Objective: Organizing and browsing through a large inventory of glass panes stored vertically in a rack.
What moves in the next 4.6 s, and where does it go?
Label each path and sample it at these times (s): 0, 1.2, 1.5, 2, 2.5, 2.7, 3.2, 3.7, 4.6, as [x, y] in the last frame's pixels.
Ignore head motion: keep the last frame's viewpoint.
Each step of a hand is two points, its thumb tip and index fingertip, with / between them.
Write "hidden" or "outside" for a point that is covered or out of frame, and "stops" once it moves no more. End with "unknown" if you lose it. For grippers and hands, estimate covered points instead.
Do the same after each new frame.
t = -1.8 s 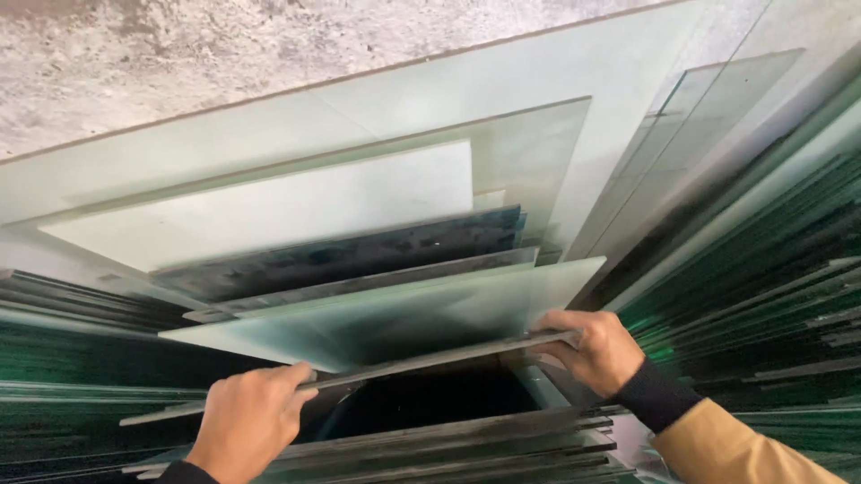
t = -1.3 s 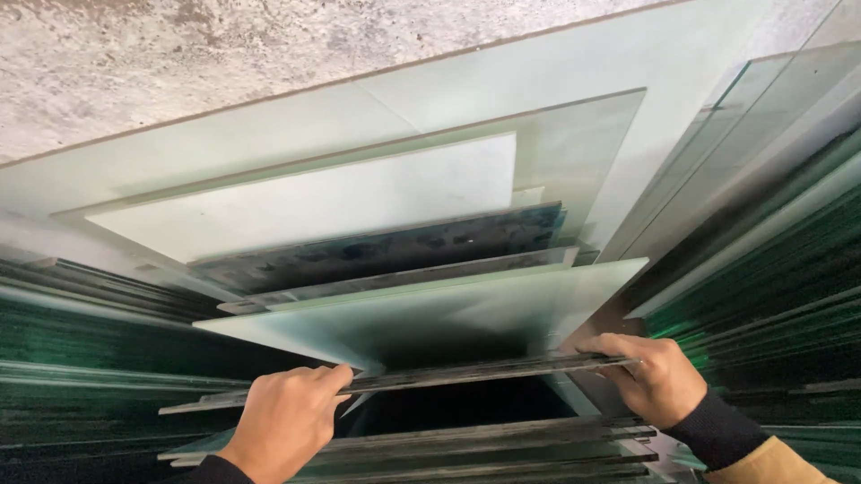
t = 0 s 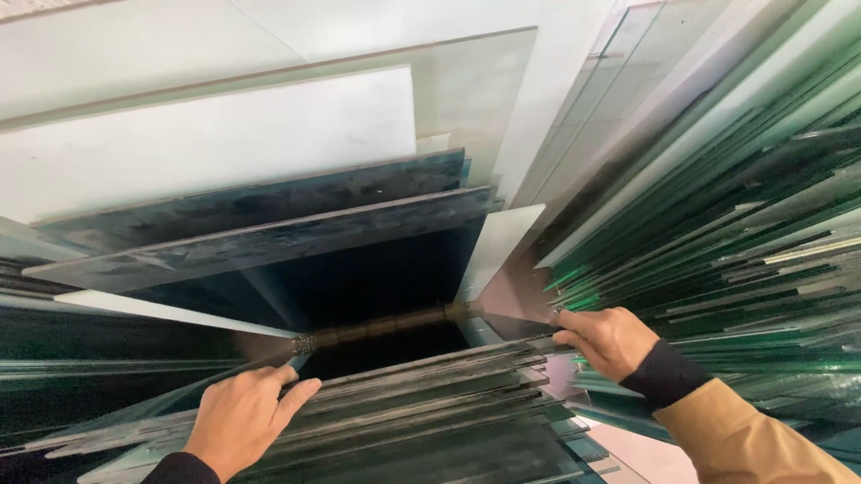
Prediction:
clear glass pane: [363, 376] [348, 341] [340, 344] [345, 329] [340, 289] [340, 289] [340, 289] [340, 289] hidden
small clear glass pane: hidden hidden hidden hidden hidden [370, 378] [364, 333] [354, 340] [347, 309]
left hand: [315, 386]/[290, 389] [237, 367]/[229, 381] [209, 368]/[222, 382] [270, 347]/[263, 312] [332, 392]/[317, 385] [331, 390]/[311, 389] [299, 372]/[263, 364] [249, 371]/[234, 383] [340, 368]/[324, 330]
right hand: [558, 336]/[566, 333] [511, 304]/[509, 303] [531, 312]/[517, 305] [507, 287]/[498, 272] [498, 356]/[504, 345] [499, 355]/[511, 352] [488, 314]/[511, 298] [507, 301]/[489, 302] [520, 284]/[519, 248]

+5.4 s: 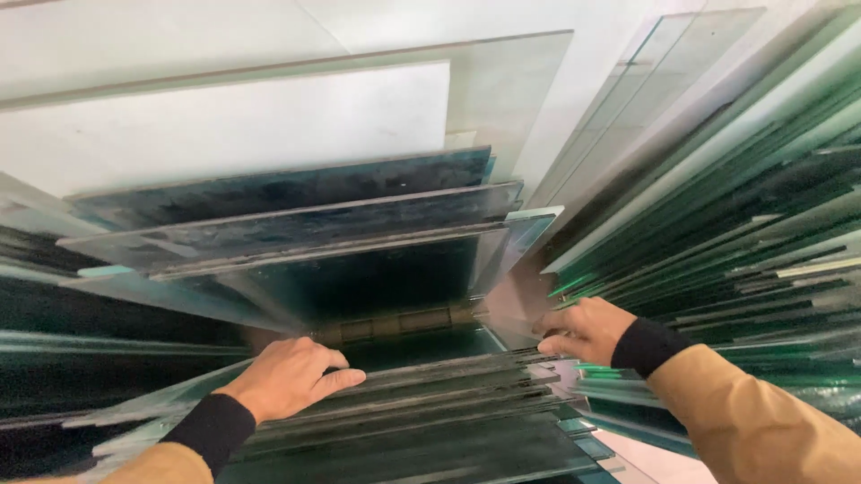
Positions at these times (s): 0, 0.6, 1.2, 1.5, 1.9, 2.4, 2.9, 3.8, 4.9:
clear glass pane: [397, 360] [384, 317] [373, 332] [370, 331] [358, 327] [366, 284] [366, 284] [366, 284] hidden
long clear glass pane: hidden hidden hidden hidden hidden [400, 374] [375, 334] [366, 325] [374, 288]
left hand: [361, 375]/[339, 384] [274, 342]/[271, 333] [246, 356]/[242, 368] [230, 355]/[245, 367] [226, 352]/[250, 338] [341, 390]/[329, 371] [308, 370]/[293, 342] [249, 340]/[247, 356] [332, 411]/[307, 396]
right hand: [541, 347]/[538, 333] [525, 313]/[535, 290] [524, 302]/[517, 301] [529, 313]/[500, 300] [521, 309]/[497, 290] [572, 364]/[557, 342] [555, 316]/[578, 304] [560, 302]/[548, 294] [544, 380]/[543, 342]

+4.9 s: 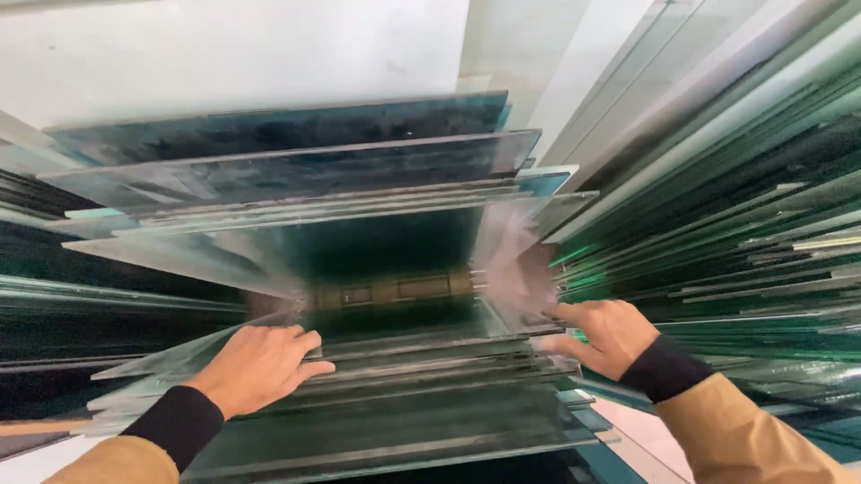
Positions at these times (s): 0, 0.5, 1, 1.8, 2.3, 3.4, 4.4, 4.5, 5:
clear glass pane: [397, 336] [401, 328] [392, 298] [376, 293] [374, 251] [374, 251] [374, 251] [374, 251] hidden
clear glass pane: hidden hidden hidden hidden [393, 329] [383, 314] [369, 305] [370, 304] [372, 293]
left hand: [328, 368]/[303, 352] [332, 347]/[293, 350] [251, 314]/[251, 316] [250, 307]/[255, 306] [368, 326]/[352, 293] [332, 327]/[303, 333] [254, 312]/[255, 334] [258, 314]/[257, 333] [268, 312]/[274, 278]
right hand: [544, 347]/[545, 310] [545, 317]/[552, 297] [532, 284]/[529, 278] [519, 280]/[502, 283] [542, 282]/[530, 249] [572, 300]/[554, 294] [551, 286]/[539, 283] [550, 286]/[539, 285] [546, 276]/[527, 265]

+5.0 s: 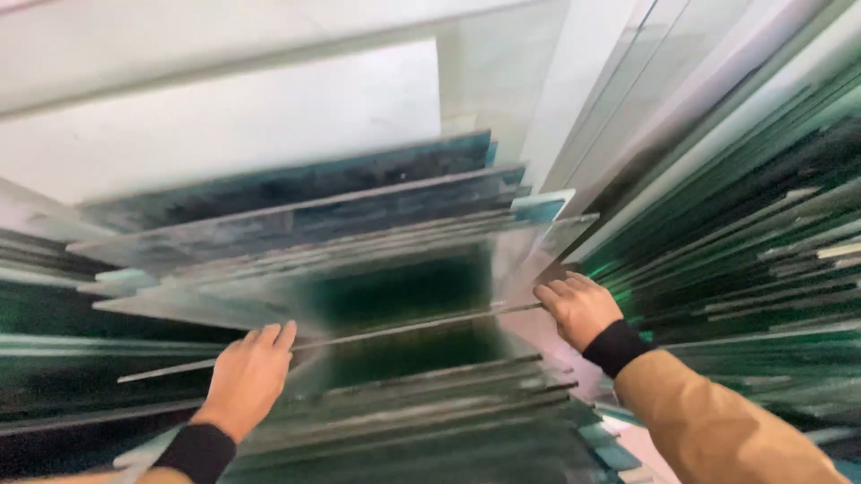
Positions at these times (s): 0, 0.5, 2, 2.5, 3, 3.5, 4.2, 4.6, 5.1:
clear glass pane: [383, 333] [379, 296] [379, 296] [379, 296] [379, 296] [379, 296] hidden hidden hidden
small clear glass pane: hidden [412, 371] [397, 335] [394, 349] [386, 345] [380, 341] [387, 304] stops
left hand: [285, 359]/[288, 325] [371, 376]/[357, 368] [324, 356]/[317, 358] [294, 363]/[285, 382] [294, 362]/[291, 381] [295, 354]/[295, 372] [387, 376]/[377, 357] [385, 385]/[365, 375] [381, 390]/[364, 365]
right hand: [559, 303]/[539, 293] [540, 356]/[526, 342] [518, 335]/[513, 303] [517, 324]/[518, 328] [488, 324]/[474, 325] [496, 327]/[475, 320] [518, 336]/[514, 330] [548, 363]/[531, 350] [553, 368]/[535, 344]

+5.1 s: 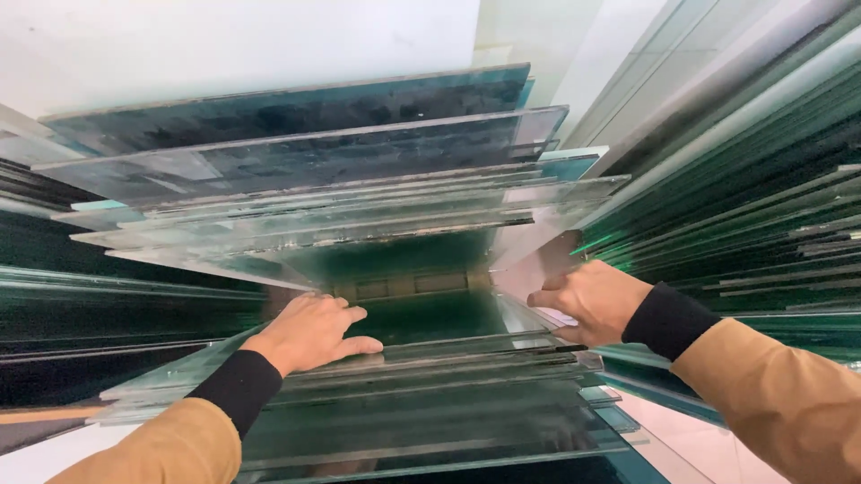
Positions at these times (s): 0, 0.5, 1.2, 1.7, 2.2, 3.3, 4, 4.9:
bunch of clear glass panes: [397, 343] [402, 342] [397, 331] [389, 303] [383, 294] [384, 281] [376, 256] [376, 256]
thick clear glass pane: hidden hidden hidden hidden hidden hidden [418, 357] [391, 301]
left hand: [380, 344]/[362, 317] [391, 341]/[373, 317] [392, 326]/[372, 306] [320, 321]/[321, 304] [309, 302]/[296, 317] [319, 291]/[312, 292] [374, 376]/[364, 353] [318, 317]/[309, 311]
right hand: [557, 333]/[541, 307] [554, 333]/[546, 313] [550, 322]/[537, 303] [542, 310]/[526, 282] [517, 283]/[511, 272] [514, 272]/[521, 265] [572, 358]/[560, 336] [569, 307]/[576, 253]

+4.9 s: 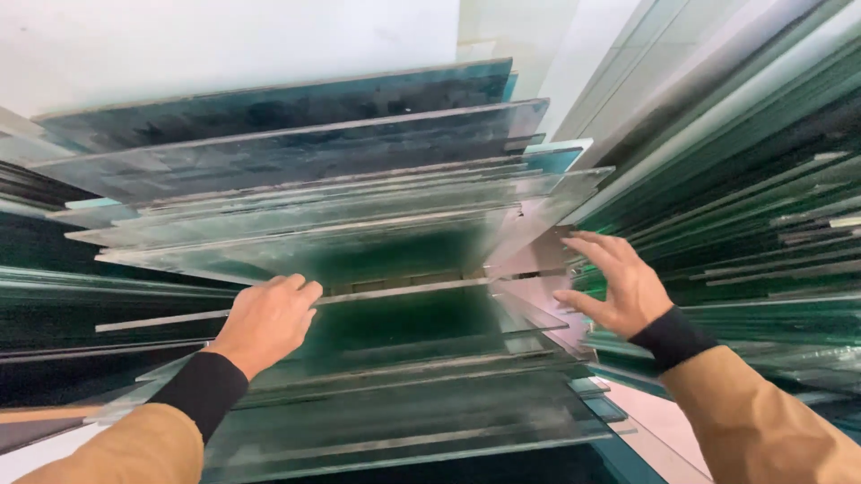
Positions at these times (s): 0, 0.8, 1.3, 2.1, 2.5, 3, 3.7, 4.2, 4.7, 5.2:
thick clear glass pane: [383, 294] [370, 298] [369, 301] [366, 282] [375, 255] [375, 255] [375, 255] [375, 255] [375, 255] hidden
thin clear glass pane: hidden hidden hidden hidden [413, 336] [408, 335] [394, 306] [390, 307] [390, 303] [379, 272]
left hand: [312, 312]/[303, 306] [263, 305]/[270, 307] [259, 310]/[271, 310] [282, 295]/[283, 277] [384, 334]/[363, 323] [388, 347]/[359, 331] [303, 319]/[300, 332] [302, 320]/[298, 338] [308, 317]/[303, 330] [367, 380]/[362, 344]
right hand: [558, 297]/[564, 244] [510, 283]/[513, 283] [515, 287]/[513, 290] [520, 260]/[510, 249] [572, 328]/[553, 309] [555, 331]/[552, 321] [527, 293]/[519, 292] [524, 287]/[503, 289] [524, 289]/[506, 287] [524, 358]/[517, 332]

